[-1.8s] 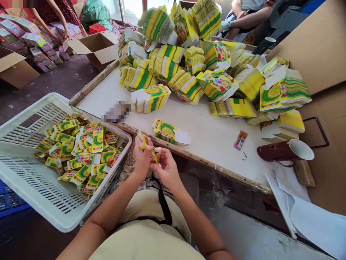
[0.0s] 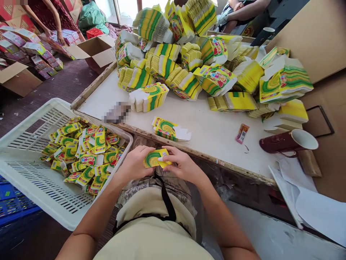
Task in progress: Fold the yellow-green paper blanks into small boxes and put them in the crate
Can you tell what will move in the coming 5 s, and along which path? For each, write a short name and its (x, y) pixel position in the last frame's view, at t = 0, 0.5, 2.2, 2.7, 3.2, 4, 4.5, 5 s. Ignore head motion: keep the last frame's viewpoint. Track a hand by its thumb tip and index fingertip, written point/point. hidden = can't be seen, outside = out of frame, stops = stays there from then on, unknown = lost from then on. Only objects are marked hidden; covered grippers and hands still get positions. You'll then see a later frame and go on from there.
yellow-green paper box: (169, 129) (169, 129) (148, 147) (154, 144) (158, 152) stops
left hand: (152, 165)/(157, 152) (153, 161)/(156, 146) (148, 149)/(154, 144) (147, 148)/(151, 139) (160, 171)/(156, 140) (161, 164)/(164, 151) (156, 162)/(155, 148) (157, 159)/(157, 145)
right hand: (162, 166)/(158, 162) (157, 160)/(161, 141) (153, 156)/(162, 149) (153, 156)/(158, 147) (167, 160)/(157, 158) (160, 160)/(155, 146) (164, 160)/(158, 155) (160, 159)/(161, 145)

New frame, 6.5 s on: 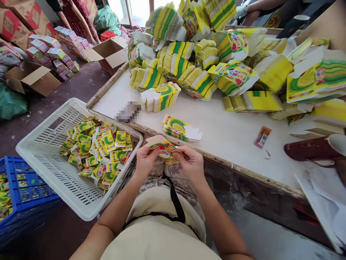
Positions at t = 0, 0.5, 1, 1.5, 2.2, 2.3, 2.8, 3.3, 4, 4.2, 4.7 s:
yellow-green paper box: (163, 149) (168, 151) (174, 154) (171, 153) (169, 150) (168, 152) (171, 154) hidden hidden hidden hidden
yellow-green paper box: (180, 129) (180, 129) (180, 129) (180, 129) (180, 129) (180, 129) (180, 129) (177, 125) (150, 144) (162, 143) (170, 153)
left hand: (162, 150)/(162, 143) (169, 164)/(169, 146) (170, 164)/(169, 150) (164, 160)/(165, 145) (166, 159)/(165, 145) (166, 160)/(165, 146) (168, 161)/(168, 147) (129, 147)/(120, 136) (144, 137)/(151, 136) (158, 146)/(158, 138) (169, 167)/(168, 145)
right hand: (174, 152)/(172, 150) (172, 159)/(181, 143) (168, 150)/(168, 139) (174, 155)/(172, 142) (175, 157)/(170, 153) (175, 158)/(170, 155) (169, 160)/(174, 144) (182, 131)/(184, 125) (153, 164)/(160, 149) (166, 154)/(168, 150) (172, 160)/(170, 153)

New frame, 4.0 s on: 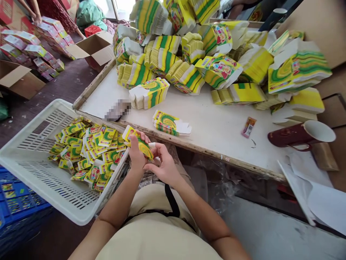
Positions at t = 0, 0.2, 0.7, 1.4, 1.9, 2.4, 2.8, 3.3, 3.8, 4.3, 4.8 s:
yellow-green paper box: (139, 143) (151, 141) (160, 150) (154, 152) (158, 154) (159, 149) (158, 152) (160, 148) (113, 137) (108, 138) (108, 138)
yellow-green paper box: (169, 123) (169, 123) (169, 123) (169, 123) (169, 123) (169, 123) (169, 123) (169, 123) (169, 123) (161, 123) (148, 141)
left hand: (131, 136)/(140, 134) (147, 145)/(147, 136) (161, 164)/(159, 142) (159, 159)/(157, 144) (157, 161)/(155, 148) (158, 156)/(157, 144) (159, 159)/(158, 146) (160, 156)/(154, 139) (118, 146)/(105, 135) (149, 149)/(146, 133) unknown
right hand: (144, 163)/(150, 147) (157, 151)/(159, 147) (162, 157)/(160, 150) (156, 157)/(152, 143) (163, 161)/(158, 158) (163, 156)/(159, 149) (165, 158)/(161, 155) (163, 154)/(168, 144) (169, 129)/(174, 120) (165, 135)/(172, 127) (152, 155)/(155, 148)

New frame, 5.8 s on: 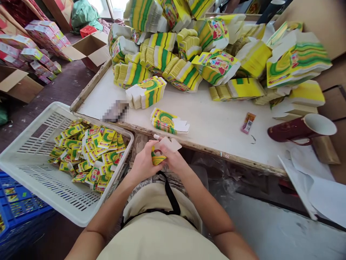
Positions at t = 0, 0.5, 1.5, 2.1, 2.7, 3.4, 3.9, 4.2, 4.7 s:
yellow-green paper box: (161, 152) (152, 152) (153, 150) hidden hidden hidden hidden hidden hidden
yellow-green paper box: (167, 121) (167, 121) (167, 121) (164, 120) (146, 141) (158, 149) (160, 154) (155, 149) (155, 151)
left hand: (162, 161)/(160, 143) (156, 158)/(156, 145) (150, 158)/(148, 144) (152, 155)/(148, 143) (142, 142)/(145, 136) (161, 162)/(158, 144) (161, 162)/(161, 148) (160, 161)/(162, 150) (154, 158)/(152, 146)
right hand: (159, 146)/(153, 139) (155, 157)/(152, 141) (153, 155)/(155, 137) (171, 129)/(173, 121) (150, 154)/(154, 145) (163, 151)/(168, 132) (165, 145)/(154, 139) (152, 158)/(154, 138) (159, 157)/(153, 148)

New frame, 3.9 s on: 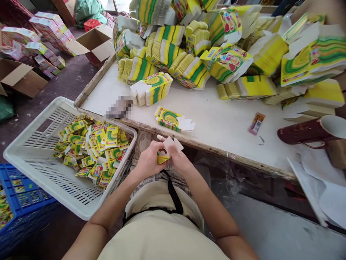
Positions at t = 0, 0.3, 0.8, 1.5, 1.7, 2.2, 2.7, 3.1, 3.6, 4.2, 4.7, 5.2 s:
yellow-green paper box: (165, 152) (160, 148) (159, 149) (158, 150) (120, 137) (113, 137) stops
yellow-green paper box: (172, 120) (172, 120) (172, 120) (172, 120) (170, 118) (166, 118) (148, 142) (163, 146) (165, 149) (163, 150) (161, 149) (164, 152)
left hand: (165, 160)/(165, 146) (163, 159)/(166, 148) (158, 156)/(156, 143) (154, 155)/(154, 142) (130, 146)/(117, 131) (159, 150)/(155, 137) (146, 141)/(147, 135) (155, 165)/(152, 132) (165, 158)/(162, 139) (162, 158)/(164, 144) (160, 157)/(158, 143) (161, 159)/(161, 145)
right hand: (170, 143)/(158, 137) (156, 156)/(159, 135) (163, 155)/(157, 146) (157, 155)/(161, 134) (168, 132)/(172, 120) (171, 128)/(178, 118) (153, 156)/(157, 144) (175, 146)/(171, 151) (166, 144)/(163, 132) (160, 157)/(157, 139) (168, 153)/(161, 148) (168, 157)/(163, 154)

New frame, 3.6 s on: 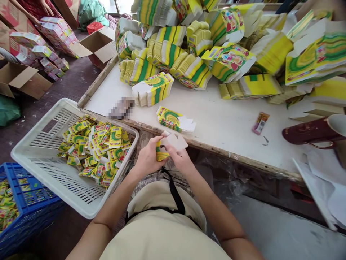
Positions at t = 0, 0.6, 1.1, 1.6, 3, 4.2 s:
yellow-green paper box: (166, 148) (164, 150) (162, 148) (164, 151) (113, 136) (113, 136)
yellow-green paper box: (174, 119) (174, 119) (174, 119) (174, 119) (170, 115) (150, 136)
left hand: (166, 158)/(163, 138) (163, 158)/(164, 144) (161, 156)/(159, 143) (162, 158)/(162, 144) (137, 146)/(132, 138) (147, 134)/(157, 128)
right hand: (167, 144)/(164, 132) (160, 156)/(158, 139) (169, 152)/(162, 148) (168, 156)/(164, 153) (177, 124)/(177, 116) (160, 145)/(164, 131)

